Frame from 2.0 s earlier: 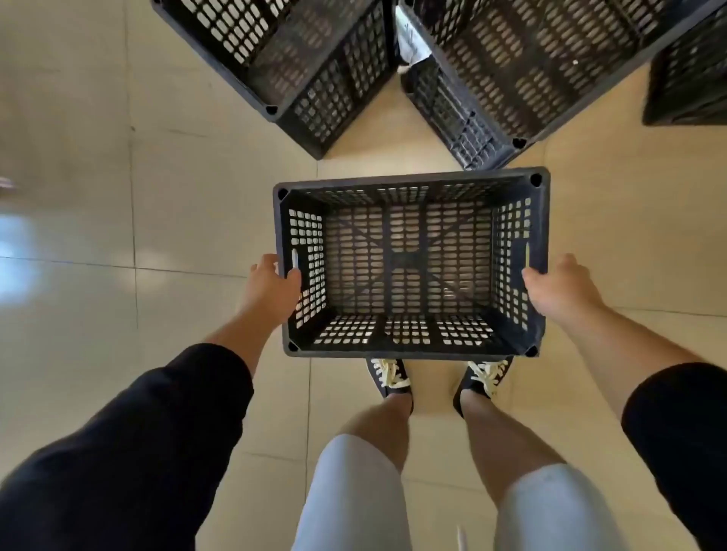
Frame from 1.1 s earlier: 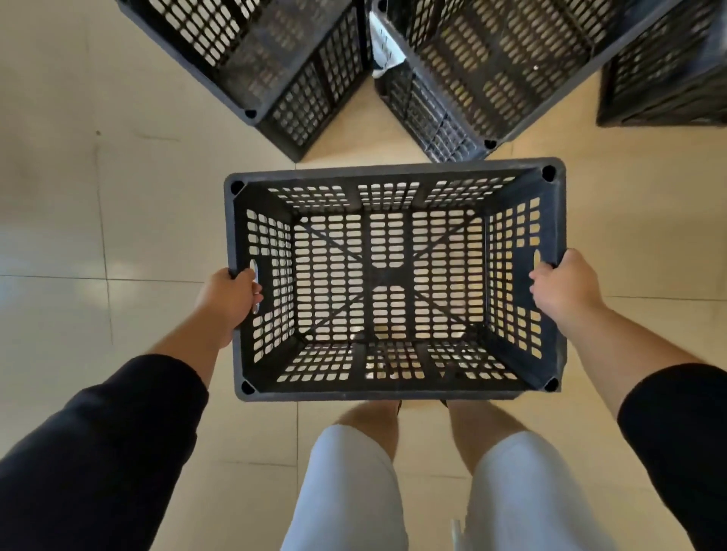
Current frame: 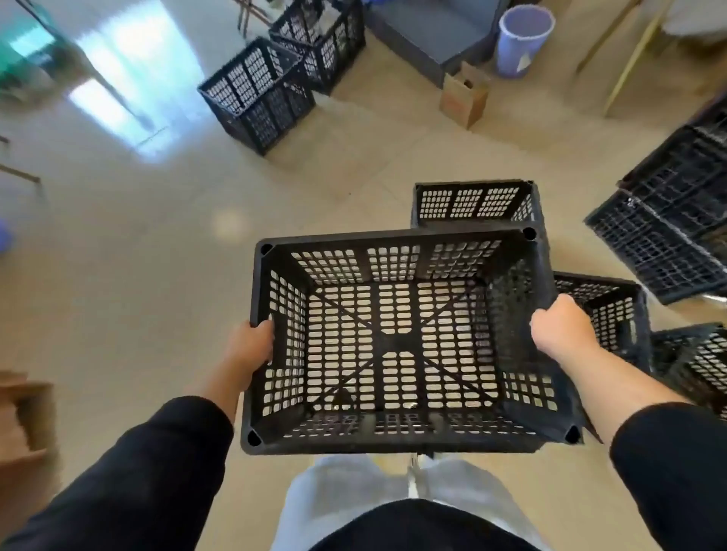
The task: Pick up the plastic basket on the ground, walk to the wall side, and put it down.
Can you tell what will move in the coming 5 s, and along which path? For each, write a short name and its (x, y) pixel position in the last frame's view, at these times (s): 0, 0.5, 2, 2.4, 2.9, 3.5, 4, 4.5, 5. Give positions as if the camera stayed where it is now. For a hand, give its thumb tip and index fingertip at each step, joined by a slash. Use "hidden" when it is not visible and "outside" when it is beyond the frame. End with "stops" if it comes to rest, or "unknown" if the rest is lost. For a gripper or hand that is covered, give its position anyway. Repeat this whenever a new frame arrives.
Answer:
black plastic basket: (403, 343) (291, 471) outside outside outside outside outside outside outside
left hand: (272, 323)/(273, 331) outside outside outside outside outside outside outside outside
right hand: (542, 312)/(552, 310) (384, 331)/(394, 320) outside outside outside outside outside outside outside

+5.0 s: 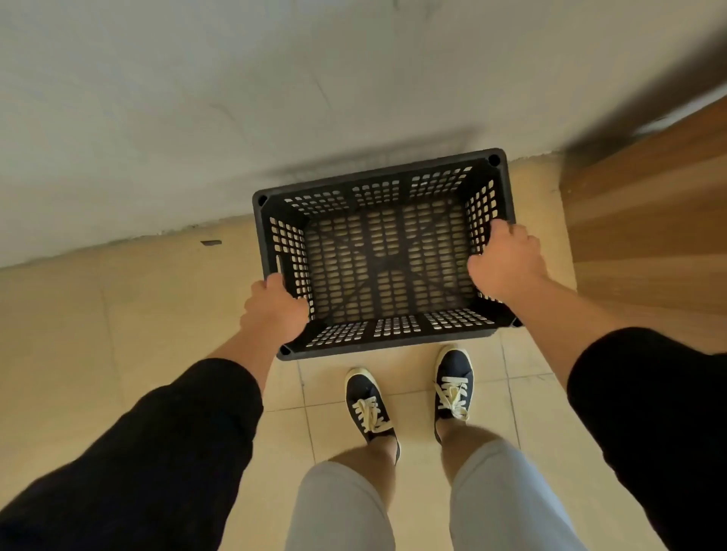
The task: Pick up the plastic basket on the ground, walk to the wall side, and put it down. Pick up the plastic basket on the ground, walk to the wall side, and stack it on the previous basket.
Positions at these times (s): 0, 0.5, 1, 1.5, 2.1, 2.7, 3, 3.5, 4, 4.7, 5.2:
left hand: (300, 301)/(279, 277) (366, 344)/(344, 245) unknown
right hand: (475, 256)/(496, 228) (570, 364)/(605, 269) unknown

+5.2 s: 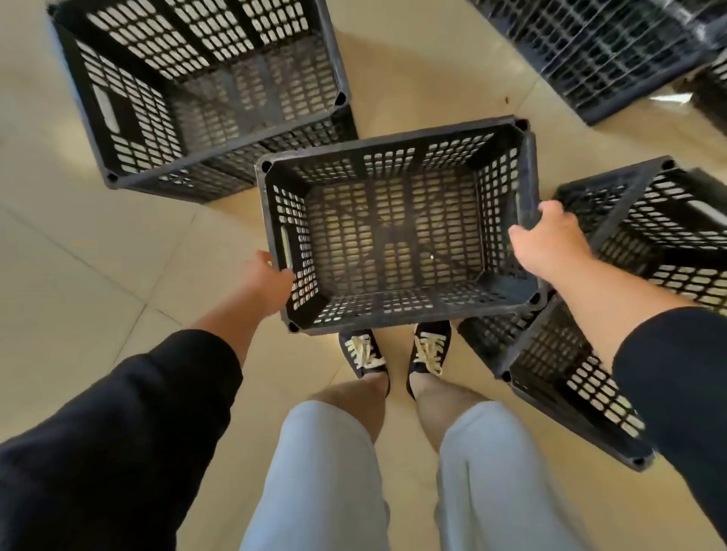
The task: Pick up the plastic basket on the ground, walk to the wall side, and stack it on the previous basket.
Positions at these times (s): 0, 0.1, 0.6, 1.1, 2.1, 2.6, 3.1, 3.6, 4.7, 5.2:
black plastic basket: (398, 227) (398, 227) (398, 228) (375, 265) outside outside outside outside outside outside
left hand: (284, 271)/(268, 257) (284, 262)/(260, 251) (288, 242)/(290, 246) (202, 265)/(204, 274) unknown
right hand: (515, 223)/(544, 205) (518, 216)/(547, 200) (527, 210)/(525, 210) (561, 228)/(571, 220) unknown

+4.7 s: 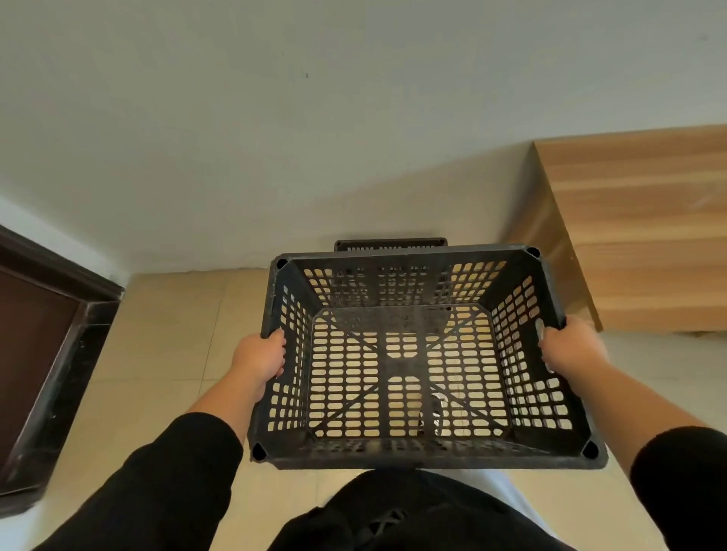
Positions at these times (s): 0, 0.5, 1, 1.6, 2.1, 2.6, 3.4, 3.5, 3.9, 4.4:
black plastic basket: (413, 361) (395, 265) (385, 238) (386, 239) (388, 238) (389, 238) (389, 236) (390, 237) (388, 222) (388, 222)
left hand: (279, 330)/(286, 345) (286, 250)/(291, 261) (303, 232)/(306, 240) (318, 237)/(319, 244) (322, 237)/(323, 242) (322, 236)/(323, 241) (324, 235)/(322, 239) (323, 237)/(319, 241) (351, 232)/(349, 225) (392, 220)/(402, 215)
right hand: (543, 326)/(550, 329) (496, 232)/(501, 239) (471, 223)/(477, 229) (455, 230)/(458, 234) (455, 231)/(458, 233) (457, 231)/(461, 234) (457, 229)/(464, 230) (453, 227)/(463, 229) (432, 208)/(445, 212) (436, 234)/(452, 240)

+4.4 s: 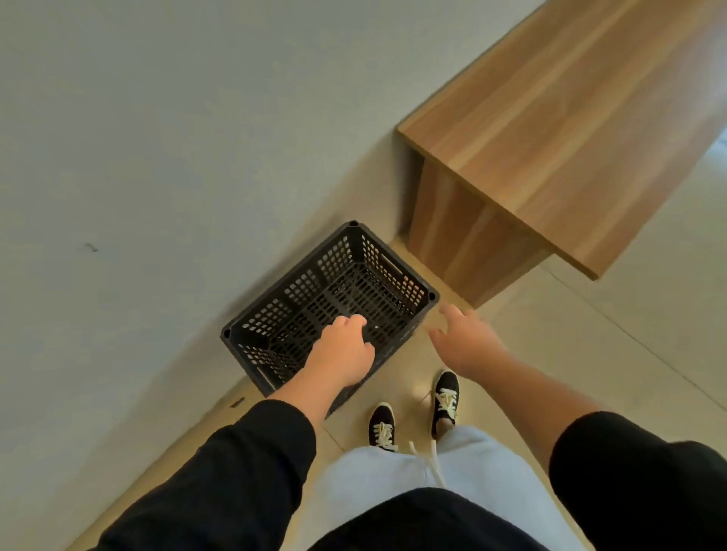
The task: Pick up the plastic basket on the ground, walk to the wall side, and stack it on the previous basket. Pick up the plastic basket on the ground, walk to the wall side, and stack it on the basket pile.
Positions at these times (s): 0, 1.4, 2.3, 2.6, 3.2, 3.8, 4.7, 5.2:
left hand: (367, 339)/(363, 317) outside outside outside outside outside outside outside
right hand: (433, 325)/(441, 308) outside outside outside unknown

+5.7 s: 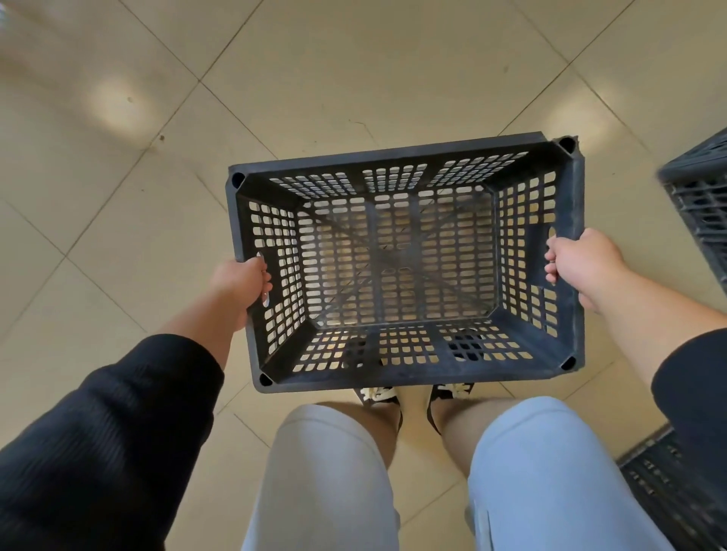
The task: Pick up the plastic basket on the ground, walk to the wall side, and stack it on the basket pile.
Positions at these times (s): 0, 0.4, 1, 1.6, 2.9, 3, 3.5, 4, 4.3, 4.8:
black plastic basket: (404, 261) (404, 308) outside hidden outside outside outside outside outside outside
left hand: (262, 266)/(265, 270) (143, 323)/(151, 326) unknown
right hand: (557, 241)/(565, 237) (694, 270)/(691, 273) unknown

